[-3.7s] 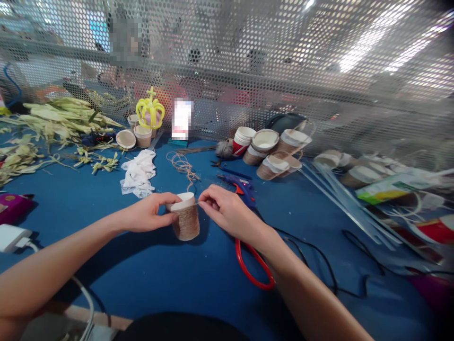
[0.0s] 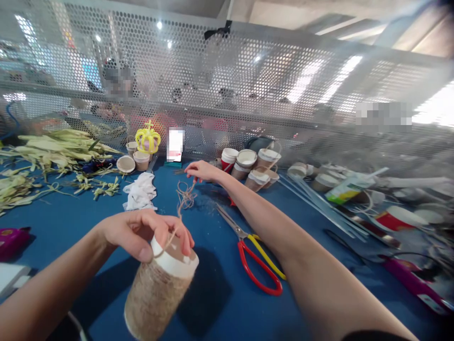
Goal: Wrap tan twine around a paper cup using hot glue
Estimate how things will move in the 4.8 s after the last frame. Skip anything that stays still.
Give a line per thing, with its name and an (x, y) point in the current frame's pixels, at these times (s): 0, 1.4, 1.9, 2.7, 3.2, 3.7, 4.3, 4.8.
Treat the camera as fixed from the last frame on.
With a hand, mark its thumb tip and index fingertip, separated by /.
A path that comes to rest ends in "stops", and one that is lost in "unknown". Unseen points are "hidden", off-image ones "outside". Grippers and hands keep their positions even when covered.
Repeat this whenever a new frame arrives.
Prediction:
twine-wrapped paper cup: (160, 289) (183, 242) (186, 244) (196, 239) stops
blue hot glue gun: (237, 198) (237, 198) (234, 198) (238, 232) (235, 247) (235, 251) (237, 253) (235, 257)
left hand: (147, 265)/(153, 264) (184, 227)/(179, 230) (182, 238)/(175, 244) (187, 236)/(181, 244) (188, 237)/(184, 243) (187, 237)/(183, 242) (187, 238)/(183, 244) (187, 238)/(182, 246)
right hand: (184, 175)/(182, 173) (198, 168)/(197, 171) (234, 204)/(235, 199) (225, 240)/(221, 237) (221, 256)/(224, 261) (224, 254)/(224, 262) (226, 255)/(226, 263) (222, 262)/(228, 269)

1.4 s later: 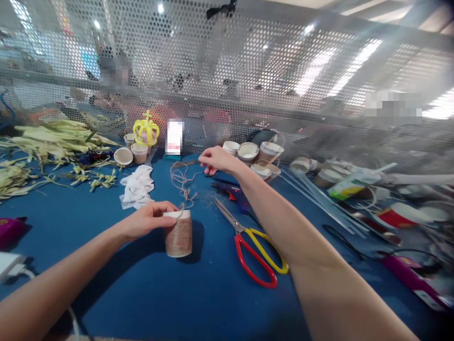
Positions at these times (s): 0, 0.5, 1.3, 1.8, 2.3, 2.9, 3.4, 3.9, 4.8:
twine-wrapped paper cup: (178, 234) (182, 236) (192, 231) stops
blue hot glue gun: (233, 191) (233, 192) (234, 226) (231, 241) (230, 244) (233, 246) (231, 250) (231, 250) (236, 246)
left hand: (179, 219)/(175, 222) (177, 230)/(170, 236) (183, 228)/(177, 236) (184, 229)/(180, 235) (183, 229)/(179, 234) (183, 230)/(179, 236) stops
right hand: (197, 160)/(196, 164) (233, 197)/(234, 193) (221, 233)/(217, 230) (217, 249)/(219, 254) (220, 246)/(220, 254) (222, 248)/(221, 255) (218, 254)/(223, 261) (217, 255)/(217, 265) (222, 249)/(222, 258)

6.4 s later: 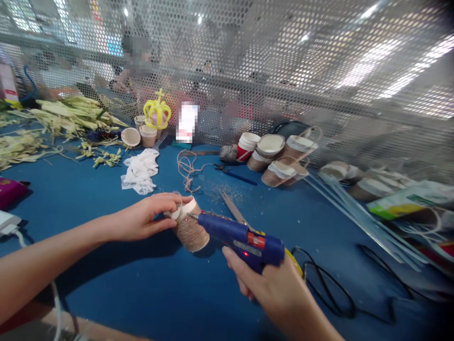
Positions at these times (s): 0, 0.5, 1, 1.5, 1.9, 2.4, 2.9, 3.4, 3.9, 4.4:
blue hot glue gun: (244, 242) (248, 236) (245, 243) (247, 229) (249, 235) (240, 248) (246, 239) (247, 224) (244, 234) (255, 221)
right hand: (224, 246)/(228, 257) (228, 242)/(239, 265) (227, 247)/(227, 256) (227, 236)/(235, 255) (229, 243)/(243, 269) (222, 247)/(226, 262) (225, 244)/(234, 264) (227, 233)/(248, 270) (224, 242)/(236, 259) (238, 233)/(233, 240)

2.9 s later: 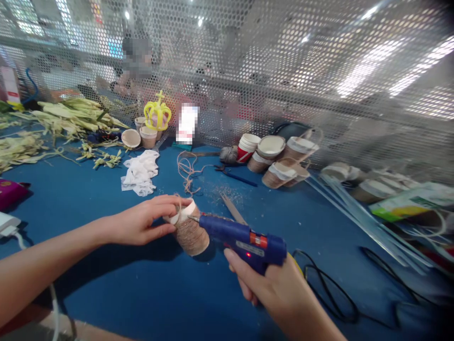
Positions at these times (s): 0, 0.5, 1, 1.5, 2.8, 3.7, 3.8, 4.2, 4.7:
twine-wrapped paper cup: (189, 228) (189, 229) (190, 228) (190, 228) (190, 232) (193, 259) (193, 262) (195, 266) (198, 271)
loose tan twine: (187, 170) (187, 170) (187, 170) (187, 170) (186, 170) (190, 177) stops
blue hot glue gun: (246, 242) (245, 227) (243, 237) (253, 223) (245, 196) stops
left hand: (175, 227)/(187, 224) (173, 228)/(181, 229) (173, 226)/(180, 227) (174, 224)/(180, 225) (177, 229)/(177, 229) (179, 244)/(177, 251) (178, 246)/(175, 253) (178, 250)/(171, 255) (177, 254)/(170, 261)
right hand: (225, 247)/(234, 267) (227, 236)/(248, 273) (224, 245)/(236, 262) (237, 236)/(233, 243) (183, 199)/(185, 209) (208, 221)/(215, 232) (208, 222)/(216, 231) (211, 223)/(217, 234) (214, 223)/(217, 232)

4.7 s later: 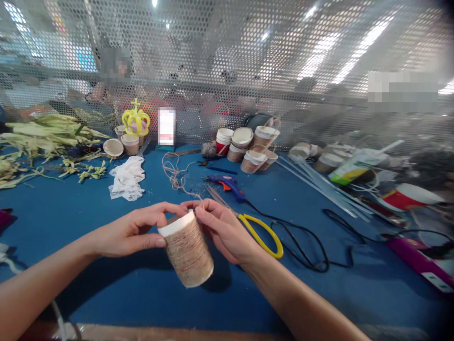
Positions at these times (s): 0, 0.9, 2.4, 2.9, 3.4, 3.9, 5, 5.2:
twine-wrapped paper cup: (187, 250) (181, 237) (176, 236) (178, 237) (181, 237) (181, 218) (182, 221) (181, 222)
loose tan twine: (175, 174) (173, 177) (173, 178) (173, 176) (180, 151) (190, 173) (185, 175) (185, 175)
left hand: (167, 240)/(162, 248) (175, 238)/(177, 228) (178, 231)/(174, 230) (177, 236)/(170, 239) (179, 232)/(169, 232) (174, 212)/(165, 218) (173, 219)/(165, 224) (171, 219)/(163, 226)
right hand: (195, 208)/(200, 216) (191, 212)/(197, 219) (185, 220)/(191, 228) (190, 193)/(192, 198) (169, 142)/(169, 144) (216, 163)/(218, 172) (213, 160)/(215, 167) (228, 185)/(228, 183)

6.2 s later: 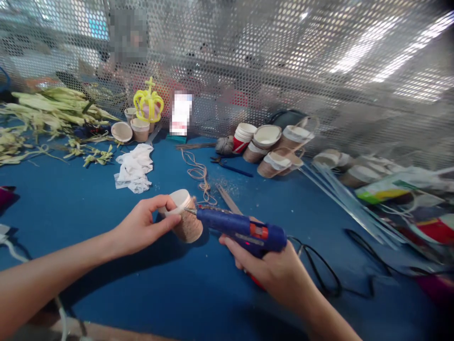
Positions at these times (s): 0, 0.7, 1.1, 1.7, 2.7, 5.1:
blue hot glue gun: (245, 233) (242, 236) (241, 237) (240, 238) (236, 243) (238, 235)
left hand: (180, 214)/(175, 222) (179, 217)/(174, 222) (180, 218)/(185, 210) (180, 219)/(188, 206) (179, 220)/(188, 204) (176, 222)/(185, 200)
right hand: (223, 236)/(224, 233) (227, 238)/(226, 241) (229, 238)/(227, 245) (226, 239)/(229, 248) (230, 242)/(223, 248) (230, 236)/(222, 242)

